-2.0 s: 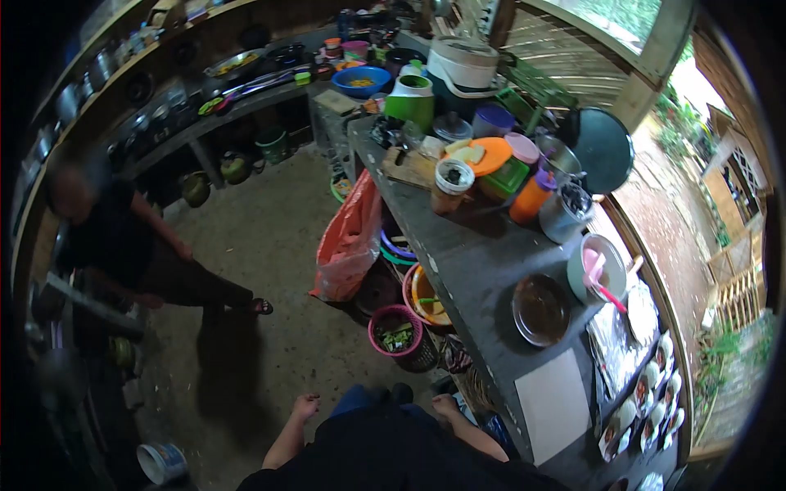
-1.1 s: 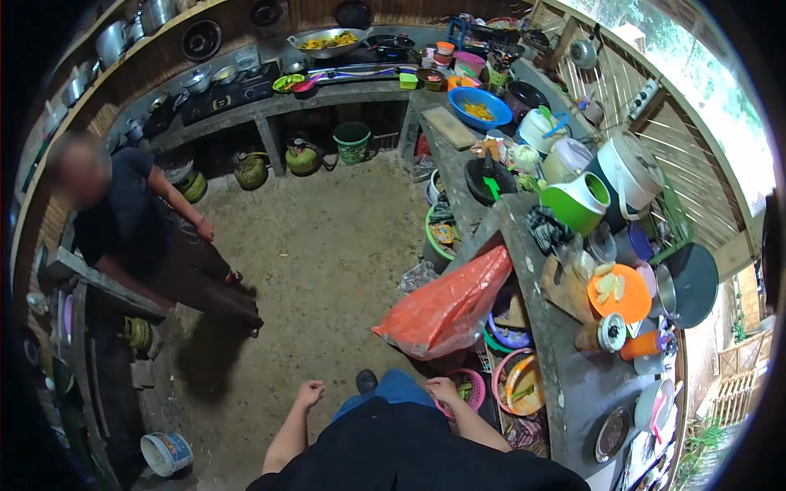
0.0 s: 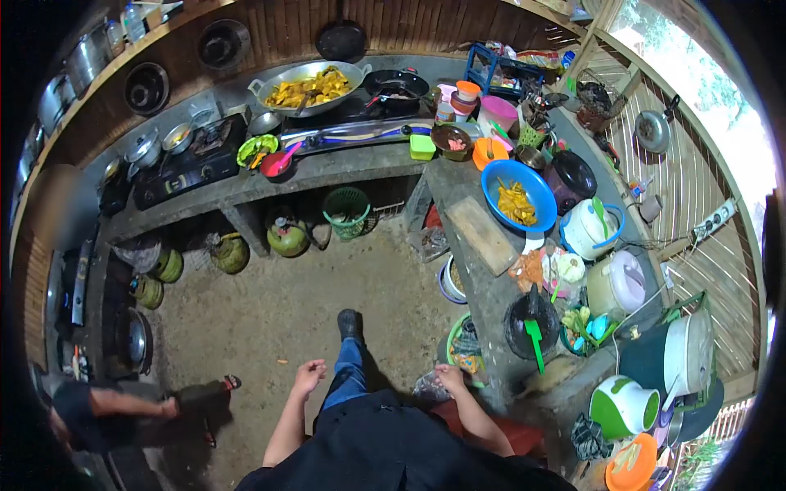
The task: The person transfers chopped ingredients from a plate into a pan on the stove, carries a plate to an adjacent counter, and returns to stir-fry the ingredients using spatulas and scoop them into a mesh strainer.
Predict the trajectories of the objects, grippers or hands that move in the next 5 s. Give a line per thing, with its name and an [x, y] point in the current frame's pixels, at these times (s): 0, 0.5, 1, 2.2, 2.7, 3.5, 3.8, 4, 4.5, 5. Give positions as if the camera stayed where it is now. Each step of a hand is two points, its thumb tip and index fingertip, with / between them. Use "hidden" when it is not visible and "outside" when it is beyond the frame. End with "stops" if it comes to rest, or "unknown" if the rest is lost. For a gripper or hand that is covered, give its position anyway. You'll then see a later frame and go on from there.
metal mesh strainer: [388, 82] [388, 82] [388, 82] [393, 80] [393, 79] [392, 68] [394, 60] [391, 63] stops
metal spatula: [415, 96] [415, 96] [415, 96] [416, 88] [416, 87] [414, 88] [417, 88] [411, 89] [408, 91] [426, 82]
left hand: [324, 368]/[325, 363] [326, 204]/[326, 202] [362, 114]/[353, 111] [375, 90]/[369, 92] [371, 88]/[366, 94] [373, 85]/[376, 89] [379, 85]/[383, 86] [377, 84]/[380, 86] [381, 81]/[383, 84] [381, 84]/[377, 89]
right hand: [436, 373]/[434, 368] [420, 231]/[418, 228] [431, 114]/[430, 112] [431, 94]/[431, 93] [435, 88]/[436, 91] [432, 88]/[432, 92] [428, 90]/[428, 89] [429, 91]/[429, 91] [423, 92]/[423, 91] [441, 84]/[440, 85]

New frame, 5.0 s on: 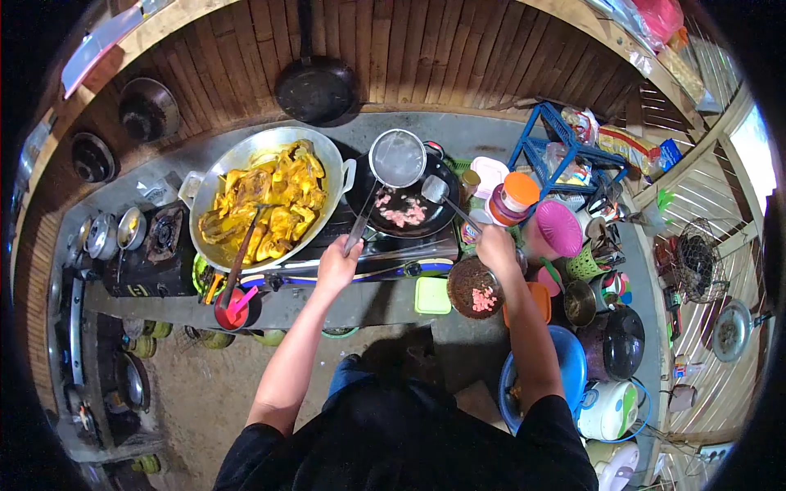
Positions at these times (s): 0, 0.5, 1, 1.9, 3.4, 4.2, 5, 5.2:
metal mesh strainer: [395, 163] [385, 165] [386, 164] [380, 168] [395, 173] stops
metal spatula: [454, 207] [440, 203] [420, 208] [430, 215] [447, 206] [439, 214] stops
right hand: [479, 235]/[477, 231] [468, 233]/[465, 226] [451, 230]/[450, 221] [462, 241]/[461, 233] [487, 234]/[484, 228] [471, 238]/[470, 235] stops

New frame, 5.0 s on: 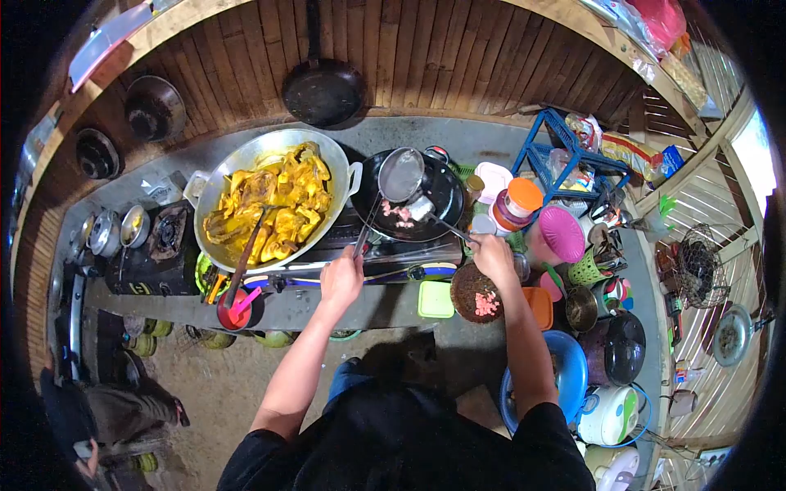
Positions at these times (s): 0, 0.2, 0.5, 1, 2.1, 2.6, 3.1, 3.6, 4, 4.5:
metal spatula: [443, 222] [443, 220] [446, 217] [451, 218] [448, 224] [446, 223] [450, 224] [448, 224] [460, 214] [454, 210]
right hand: [474, 244]/[473, 237] [473, 243]/[472, 237] [475, 242]/[474, 237] [482, 242]/[481, 239] [485, 239]/[482, 249] [485, 241]/[478, 245] [489, 242]/[481, 248] [487, 244]/[481, 247] [493, 246]/[493, 239] [492, 251]/[491, 236]

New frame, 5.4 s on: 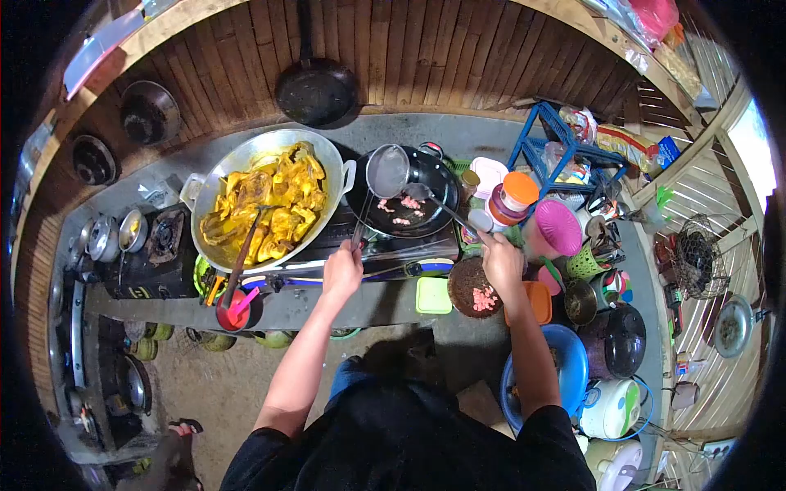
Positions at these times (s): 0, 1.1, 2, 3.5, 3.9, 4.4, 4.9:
metal spatula: [447, 210] [457, 192] [434, 204] [430, 202] [436, 190] [427, 206] [440, 212]
right hand: [487, 249]/[484, 232] [481, 228]/[480, 216] [471, 224]/[467, 217] [470, 222]/[468, 216] [461, 214]/[461, 206] [469, 222]/[464, 214] [475, 234]/[472, 226]

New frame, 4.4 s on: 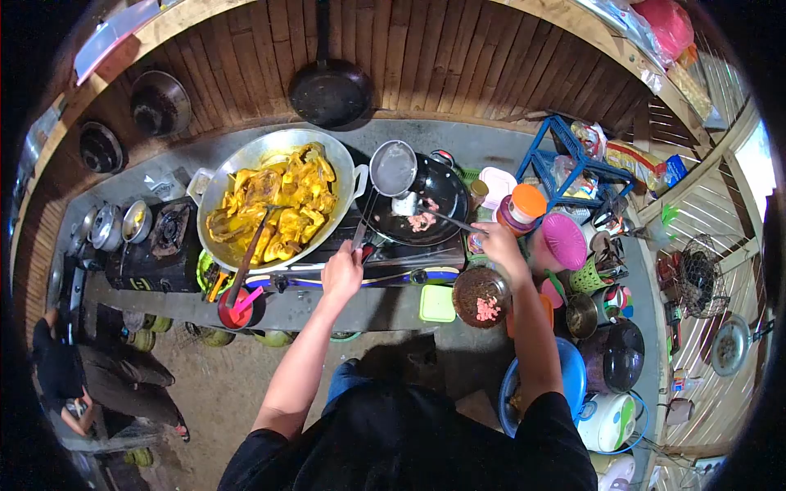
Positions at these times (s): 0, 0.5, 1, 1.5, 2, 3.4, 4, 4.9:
metal spatula: [437, 215] [450, 222] [445, 227] [461, 207] [460, 200] [463, 203] [447, 199] [453, 213]
right hand: [479, 233]/[473, 225] [483, 245]/[481, 237] [484, 251]/[480, 242] [482, 234]/[483, 223] [484, 226]/[484, 217] [490, 233]/[488, 224] [473, 226]/[472, 217] [490, 240]/[486, 230]

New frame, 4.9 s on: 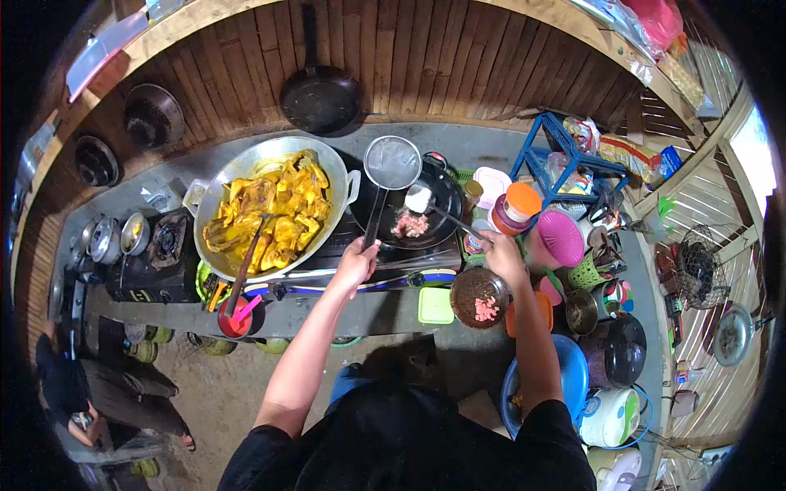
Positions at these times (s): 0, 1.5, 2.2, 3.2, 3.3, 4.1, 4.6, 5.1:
left hand: [378, 243]/[378, 250] [366, 254]/[363, 251] stops
right hand: [484, 241]/[480, 231] [495, 240]/[494, 230] [497, 240]/[494, 235] [487, 246]/[480, 248] [487, 248]/[481, 248] [487, 253]/[481, 251] [487, 254]/[485, 244] [490, 254]/[489, 243]

